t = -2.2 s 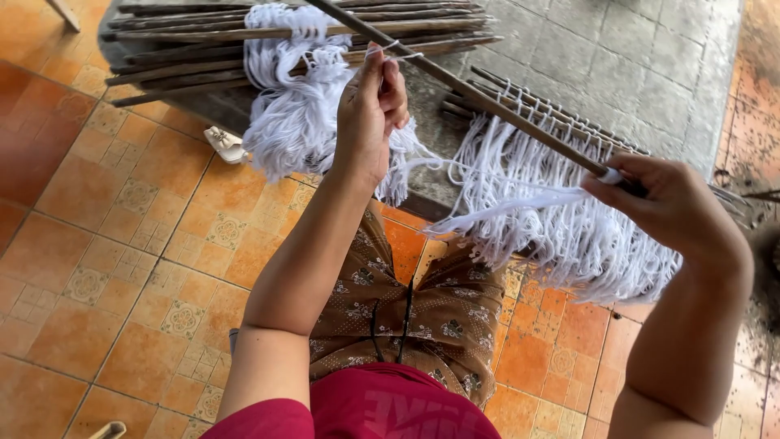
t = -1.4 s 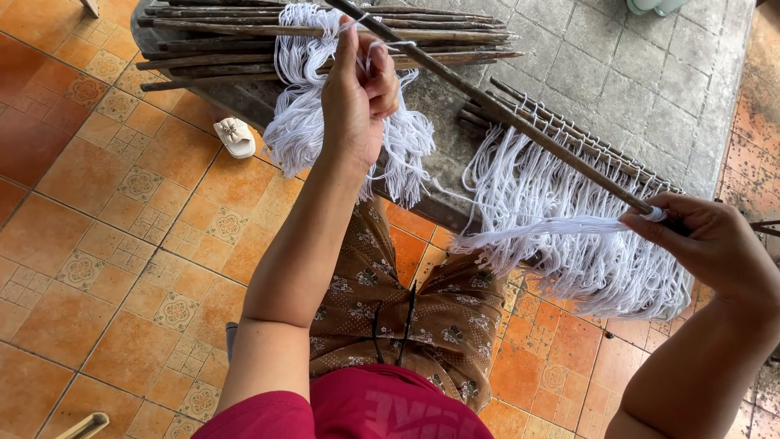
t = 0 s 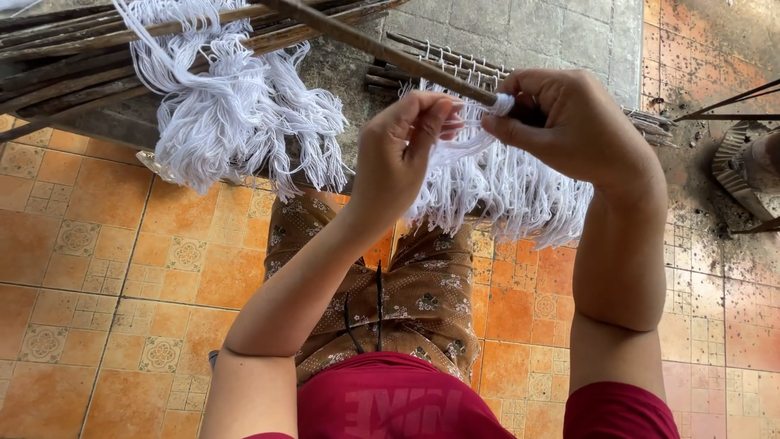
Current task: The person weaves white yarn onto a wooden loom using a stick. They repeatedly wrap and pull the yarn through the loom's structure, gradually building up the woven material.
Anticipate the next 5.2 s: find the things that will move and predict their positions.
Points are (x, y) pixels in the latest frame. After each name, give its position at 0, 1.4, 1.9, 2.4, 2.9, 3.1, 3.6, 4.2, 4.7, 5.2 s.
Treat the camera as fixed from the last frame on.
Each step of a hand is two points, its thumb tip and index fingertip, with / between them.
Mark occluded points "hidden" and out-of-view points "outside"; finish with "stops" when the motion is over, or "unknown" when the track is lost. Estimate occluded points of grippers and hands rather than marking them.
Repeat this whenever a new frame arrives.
long wooden stick: (378, 50) (371, 49) (392, 41) (398, 37) (409, 37) outside (430, 19) (400, 41) (407, 28) (391, 26)
bunch of white yarn strands: (463, 144) (434, 164) (459, 170) (465, 170) (472, 168) (490, 149) (491, 122) (442, 140) (444, 138) (455, 121)
left hand: (442, 113)/(449, 119) (254, 49)/(289, 55) (245, 39)/(246, 10) (252, 64)/(269, 52) (284, 59)/(286, 38) (315, 129)/(326, 123) (489, 134)/(480, 79) (287, 42)/(316, 48) (324, 82)/(330, 76) (448, 118)/(454, 109)
right hand: (483, 126)/(498, 132) (509, 140)/(506, 136) (546, 137)/(545, 127) (555, 137)/(556, 131) (562, 136)/(560, 125) (574, 99)/(571, 92) (500, 102)/(502, 108) (507, 124)/(511, 122) (505, 118)/(504, 109) (473, 115)/(479, 103)

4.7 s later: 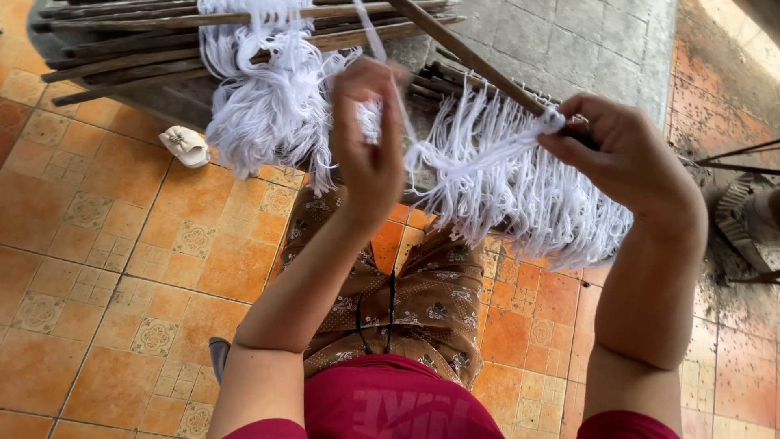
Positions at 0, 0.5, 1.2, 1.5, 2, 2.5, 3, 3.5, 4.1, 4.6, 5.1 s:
long wooden stick: (461, 51) (448, 48) (429, 29) (436, 32) (381, 55) (407, 32) (411, 48) (342, 56) (371, 68) (384, 51) (338, 59)
bunch of white yarn strands: (487, 159) (498, 144) (495, 135) (488, 136) (464, 189) (478, 188) (488, 164) (473, 166) (473, 169) (469, 167) (466, 178)
left hand: (389, 92)/(395, 87) (494, 140)/(499, 133) (471, 122)/(474, 120) (485, 142)/(477, 134) (321, 44)/(333, 60) (311, 110)/(328, 100) (410, 306)/(402, 310) (468, 155)/(465, 155) (442, 140)/(447, 148) (469, 160)/(464, 158) (388, 113)/(401, 115)
right hand: (544, 147)/(543, 139) (515, 141)/(522, 130) (521, 135)/(527, 129) (500, 135)/(502, 125) (505, 165)/(512, 170) (528, 155)/(522, 154) (501, 144)/(513, 154) (489, 157)/(495, 156) (494, 158)/(496, 157) (483, 150)/(487, 145) (488, 165)/(487, 157)

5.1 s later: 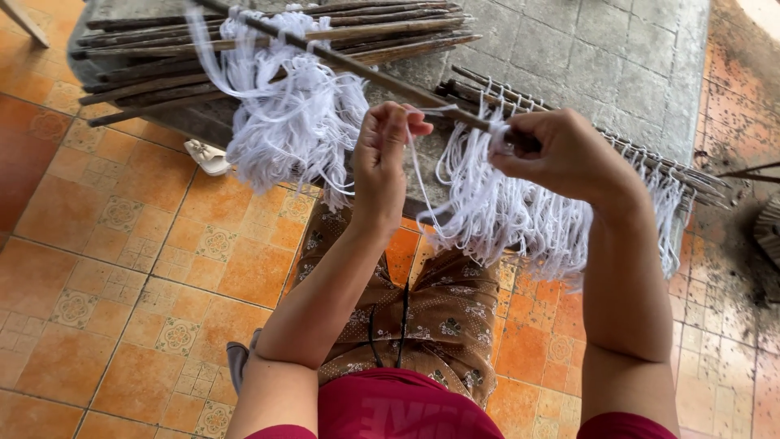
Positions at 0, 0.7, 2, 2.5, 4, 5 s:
long wooden stick: (351, 66) (392, 46) (415, 31) (397, 55) (363, 66) (390, 39)
bunch of white yarn strands: (475, 183) (488, 184) (470, 172) (481, 177) (471, 185) (486, 167)
left hand: (397, 118)/(411, 120) (395, 138)/(396, 125) (402, 281)/(388, 286) (487, 161)/(493, 156) (418, 120)/(441, 125) (438, 130)/(423, 70)
right hand: (499, 169)/(498, 162) (508, 150)/(517, 159) (509, 130)/(506, 129) (488, 150)/(493, 134) (512, 160)/(513, 163) (554, 138)/(553, 128)

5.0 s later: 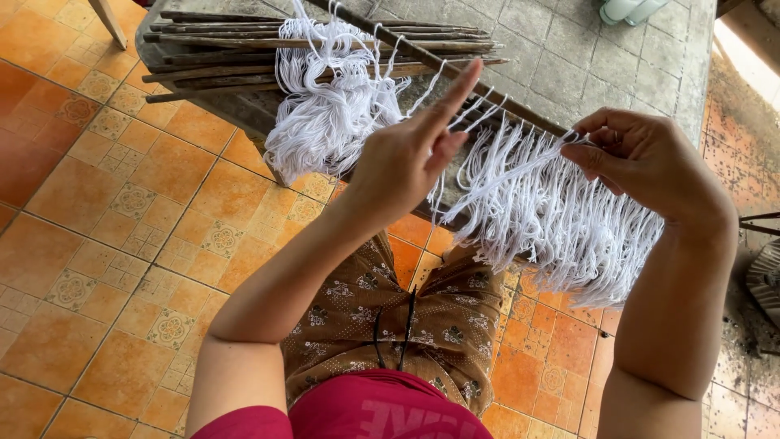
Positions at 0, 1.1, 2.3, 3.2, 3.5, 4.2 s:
long wooden stick: (427, 59) (413, 63) (433, 54) (436, 48) (444, 59) (453, 67)
left hand: (467, 138)/(465, 81) (467, 144)/(460, 83) (348, 67)/(315, 20) (267, 32)/outside (302, 36)/outside (336, 62)/outside
right hand: (567, 158)/(566, 150) (568, 161)/(562, 150) (587, 157)/(588, 139) (603, 156)/(601, 140) (602, 161)/(597, 146) (602, 168)/(596, 154)

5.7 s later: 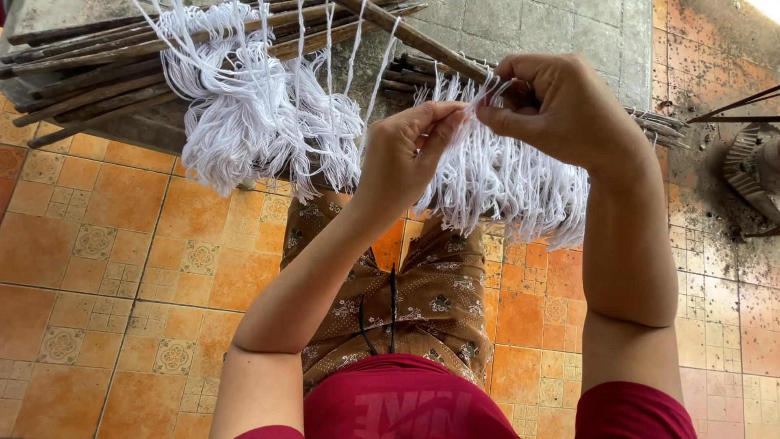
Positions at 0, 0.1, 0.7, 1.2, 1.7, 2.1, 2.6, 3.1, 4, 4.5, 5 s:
long wooden stick: (402, 32) (397, 34) (404, 43) (441, 32) (397, 28) (386, 28) (382, 24) (331, 26) (347, 57) (298, 46) (226, 69)
bunch of white yarn strands: (463, 134) (461, 135) (443, 139) (429, 137) (444, 125) (438, 125) (417, 150) (429, 117) (419, 135) (410, 146) (391, 157)
left hand: (460, 120)/(466, 110) (461, 130)/(465, 118) (393, 130)/(391, 96) (409, 292)/(415, 280) (444, 103)/(447, 102) (407, 113)/(420, 101) (270, 214)/(271, 202) (434, 128)/(424, 87) (395, 114)/(400, 112) (385, 156)/(373, 136) (371, 112)/(383, 104)
right hand: (478, 114)/(491, 116) (467, 122)/(471, 113) (475, 114)/(481, 86) (473, 84)/(475, 73) (458, 102)/(470, 106) (466, 107)/(469, 107) (473, 98)/(473, 92) (445, 104)/(447, 105) (430, 137)/(453, 133) (436, 122)/(445, 125) (428, 147)/(423, 135)

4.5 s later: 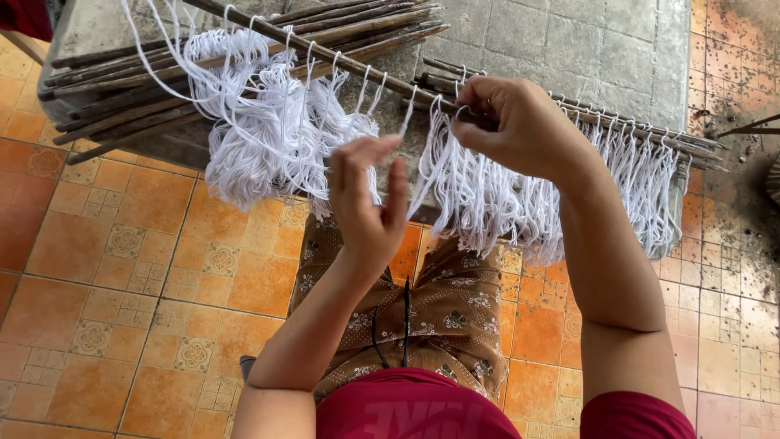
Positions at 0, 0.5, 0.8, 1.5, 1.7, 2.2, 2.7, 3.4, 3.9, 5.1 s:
long wooden stick: (323, 54) (254, 76) (270, 64) (309, 44) (300, 55) (269, 61) (269, 53) (336, 41) (362, 55) (419, 24)
bunch of white yarn strands: (429, 152) (409, 162) (406, 166) (422, 144) (433, 162) (433, 146) (434, 135) (438, 119) (449, 121) (450, 111)
left hand: (403, 162)/(393, 142) (391, 119)/(404, 111) (383, 114)/(397, 106) (409, 147)/(397, 134) (420, 129)/(424, 124) (443, 142)/(442, 142) (428, 144)/(433, 160) (427, 150)/(437, 155) (468, 134)/(468, 137) (470, 139)/(442, 59)
right hand: (456, 129)/(464, 132) (446, 153)/(442, 141) (447, 138)/(442, 128) (459, 112)/(455, 101) (455, 123)/(452, 111) (459, 133)/(451, 121) (459, 117)/(472, 125) (493, 110)/(496, 117) (466, 117)/(485, 120) (554, 88)/(540, 68)

